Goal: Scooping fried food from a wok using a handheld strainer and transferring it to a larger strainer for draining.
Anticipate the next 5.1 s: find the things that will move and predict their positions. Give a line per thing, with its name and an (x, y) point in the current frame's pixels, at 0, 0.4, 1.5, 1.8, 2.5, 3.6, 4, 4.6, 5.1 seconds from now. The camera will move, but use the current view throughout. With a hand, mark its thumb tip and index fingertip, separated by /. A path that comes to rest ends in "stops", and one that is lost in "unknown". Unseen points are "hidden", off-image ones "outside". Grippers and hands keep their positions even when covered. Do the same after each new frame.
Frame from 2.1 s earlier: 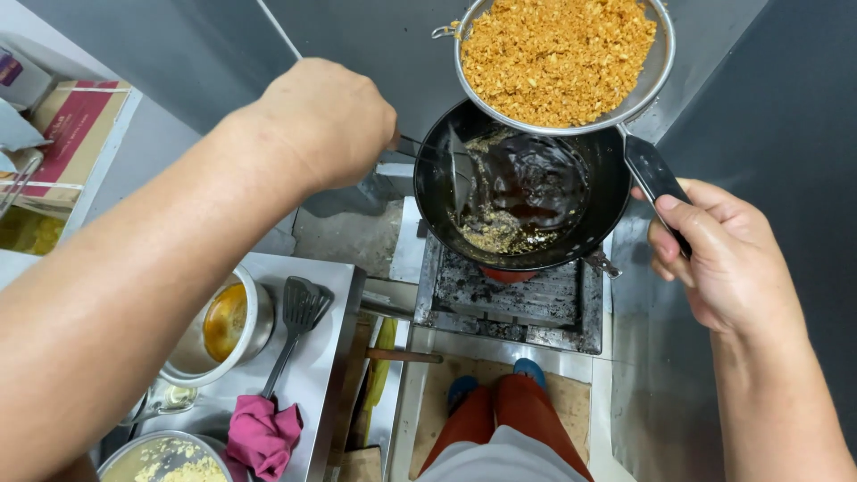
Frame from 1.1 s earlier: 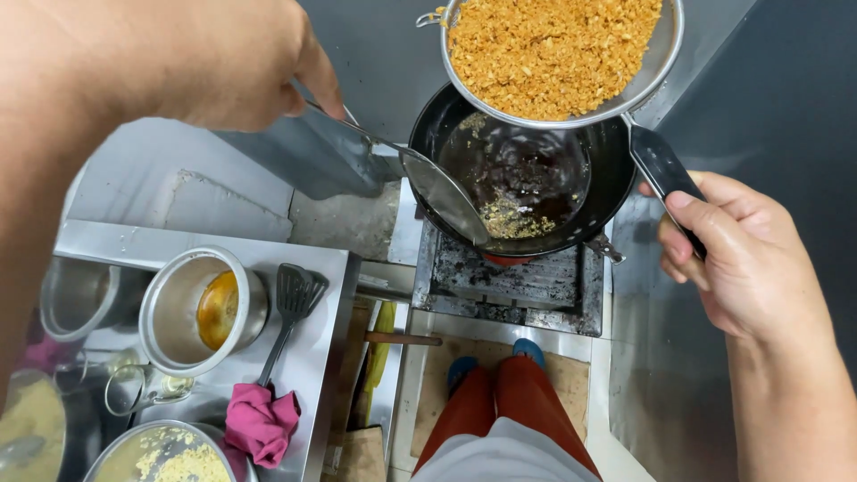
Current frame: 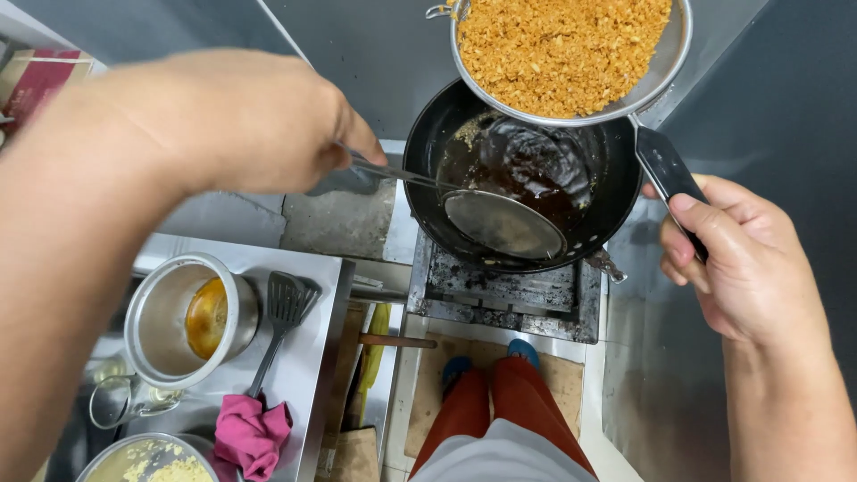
small flat mesh skimmer with metal handle: (501, 222) (507, 225) (451, 80) (445, 134) (535, 200) (443, 97) (442, 168) (532, 188) (464, 130)
large black-handled strainer of fried crumbs: (570, 46) (567, 45) (570, 26) (561, 47) (604, 69) (559, 77) (559, 83) (586, 81) (585, 145)
left hand: (339, 157)/(382, 166) (314, 163)/(377, 176) (298, 173)/(356, 114) (291, 166)/(337, 148) (400, 252)/(424, 236) (319, 192)/(364, 137) (287, 172)/(338, 151) (407, 242)/(425, 220) (385, 272)/(391, 243)
right hand: (674, 198)/(645, 195) (675, 197)/(646, 196) (670, 200)/(644, 195) (666, 215)/(639, 213) (696, 242)/(669, 237) (654, 246)/(629, 241) (654, 248)/(629, 247) (676, 250)/(649, 244) (636, 290)/(619, 285)

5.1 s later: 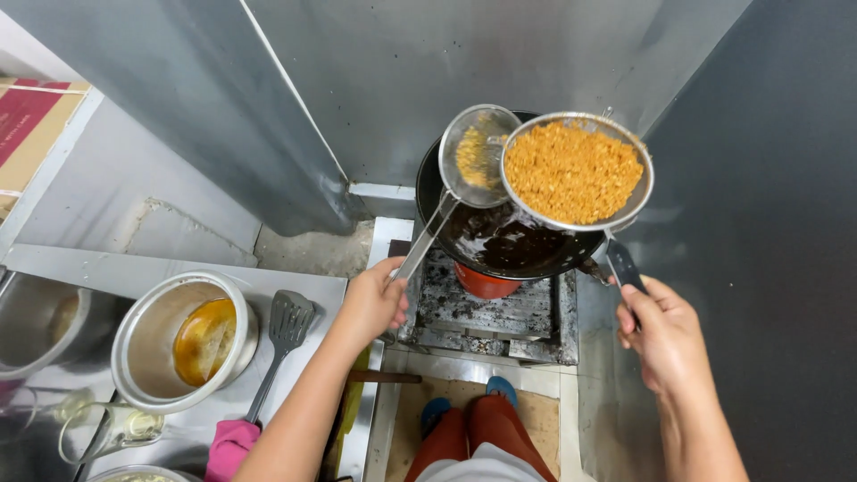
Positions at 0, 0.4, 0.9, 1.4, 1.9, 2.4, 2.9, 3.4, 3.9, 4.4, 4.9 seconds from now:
small flat mesh skimmer with metal handle: (475, 159) (498, 135) (543, 185) (544, 195) (462, 132) (470, 154) (540, 203) (491, 165) (459, 170) (513, 234) (541, 198)
large black-handled strainer of fried crumbs: (577, 171) (564, 204) (516, 226) (512, 225) (551, 161) (565, 126) (582, 127) (577, 128) (580, 135) (587, 140) (587, 133)
left hand: (403, 282)/(405, 258) (392, 297)/(402, 269) (424, 326)/(440, 301) (430, 330)/(446, 302) (389, 258)/(398, 227) (402, 256)/(418, 224) (445, 278)/(456, 257) (399, 243)/(414, 211) (316, 194)/(373, 175) (389, 255)/(410, 242) (429, 261)/(439, 238)
right hand: (626, 288)/(611, 285) (601, 307)/(592, 301) (573, 307)/(564, 314) (573, 306)/(568, 316) (611, 270)/(601, 267) (631, 249)/(612, 250) (645, 252)/(625, 254) (642, 254)/(624, 253) (645, 262)/(626, 261) (653, 267)/(632, 267) (653, 259)/(633, 257)

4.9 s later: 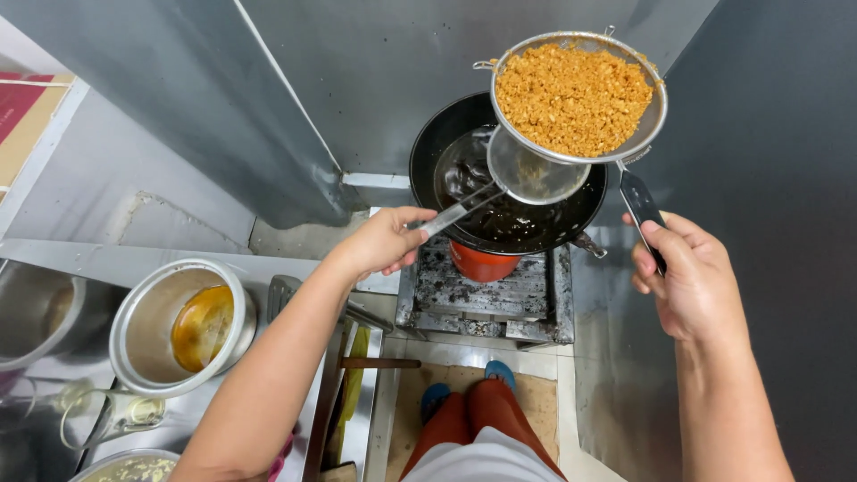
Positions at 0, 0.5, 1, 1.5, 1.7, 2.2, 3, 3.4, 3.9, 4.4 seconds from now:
small flat mesh skimmer with metal handle: (534, 170) (454, 119) (495, 198) (532, 178) (544, 173) (520, 162) (529, 166) (524, 165) (547, 177) (512, 159)
large black-handled strainer of fried crumbs: (578, 99) (579, 89) (590, 95) (598, 93) (600, 90) (597, 89) stops
left hand: (425, 236)/(434, 214) (330, 212)/(372, 168) (391, 245)/(403, 226) (434, 247)/(440, 224) (443, 245)/(449, 221) (436, 235)/(444, 214) (442, 238)/(447, 213) (444, 233)/(455, 215) (447, 255)/(454, 228) (420, 244)/(429, 215)
right hand: (645, 222)/(625, 222) (648, 217)/(626, 216) (659, 225)/(638, 224) (669, 227)/(646, 225) (669, 227)/(647, 225) (665, 224)/(642, 226) stops

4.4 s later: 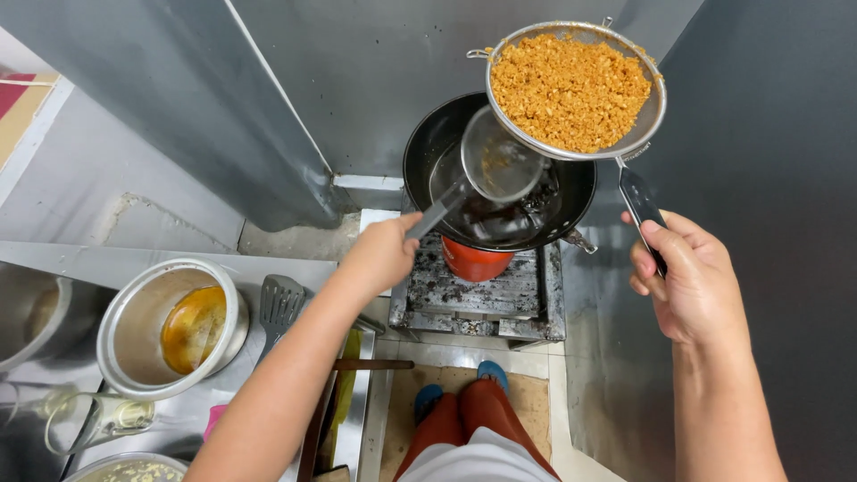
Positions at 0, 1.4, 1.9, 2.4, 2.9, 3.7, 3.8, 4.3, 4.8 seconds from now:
small flat mesh skimmer with metal handle: (499, 159) (531, 177) (448, 121) (457, 190) (516, 190) (507, 176) (500, 169) (451, 122) (508, 160)
left hand: (410, 243)/(419, 214) (427, 254)/(433, 231) (345, 220)/(372, 178) (335, 213)/(366, 200) (397, 245)/(410, 224) (406, 241)/(422, 219) (401, 236)/(417, 213) (348, 231)/(379, 180) (428, 238)/(436, 216)

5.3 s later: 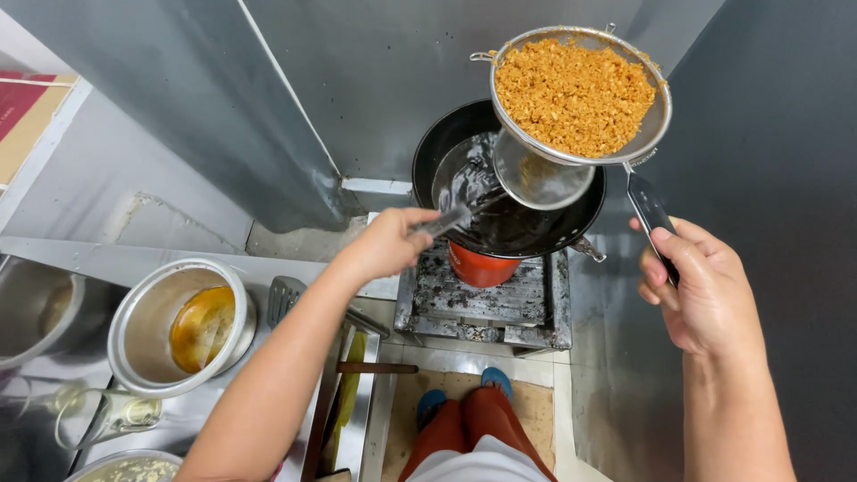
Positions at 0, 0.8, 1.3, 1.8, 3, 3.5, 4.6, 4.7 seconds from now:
small flat mesh skimmer with metal handle: (540, 174) (460, 152) (515, 204) (529, 163) (514, 174) (531, 158) (479, 190) (493, 197)
left hand: (427, 238)/(441, 215) (338, 150)/(367, 138) (392, 229)/(409, 215) (420, 230)/(430, 207) (438, 242)/(445, 223) (447, 238)/(450, 214) (363, 211)/(382, 195) (376, 221)/(392, 203)

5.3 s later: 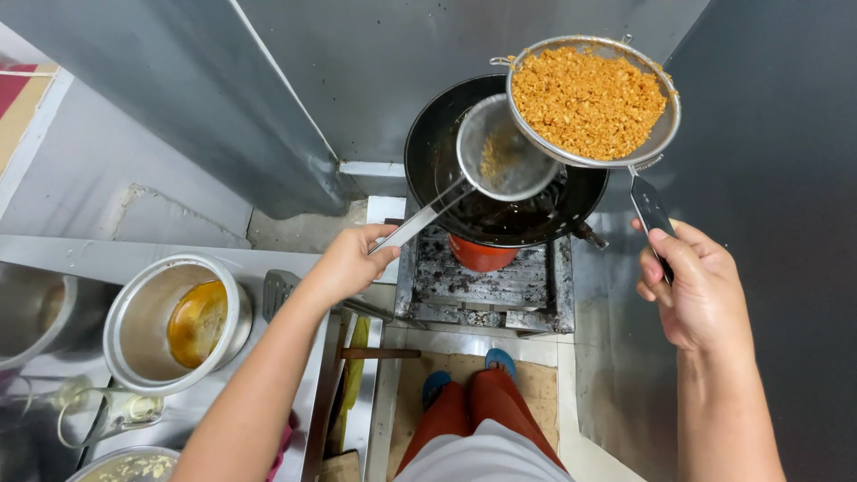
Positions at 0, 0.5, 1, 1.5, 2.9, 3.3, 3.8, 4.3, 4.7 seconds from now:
small flat mesh skimmer with metal handle: (503, 150) (445, 113) (499, 76) (516, 127) (438, 37) (448, 99) (473, 179) (524, 174) (479, 111)
large black-handled strainer of fried crumbs: (593, 103) (572, 147) (540, 159) (508, 177) (554, 116) (572, 85) (578, 83) (578, 76) (577, 61)
left hand: (397, 249)/(400, 230) (386, 271)/(383, 252) (396, 275)/(402, 247) (416, 295)/(426, 268) (366, 227)/(372, 191) (331, 205)/(372, 157) (343, 178)/(367, 174) (400, 220)/(416, 212) (383, 207)/(393, 177)
right hand: (652, 230)/(633, 227) (612, 261)/(602, 257) (578, 268)/(569, 260) (555, 267)/(547, 260) (608, 227)/(600, 224) (640, 208)/(621, 213) (646, 211)/(627, 213) (649, 206)/(629, 207) (652, 195)/(632, 195)

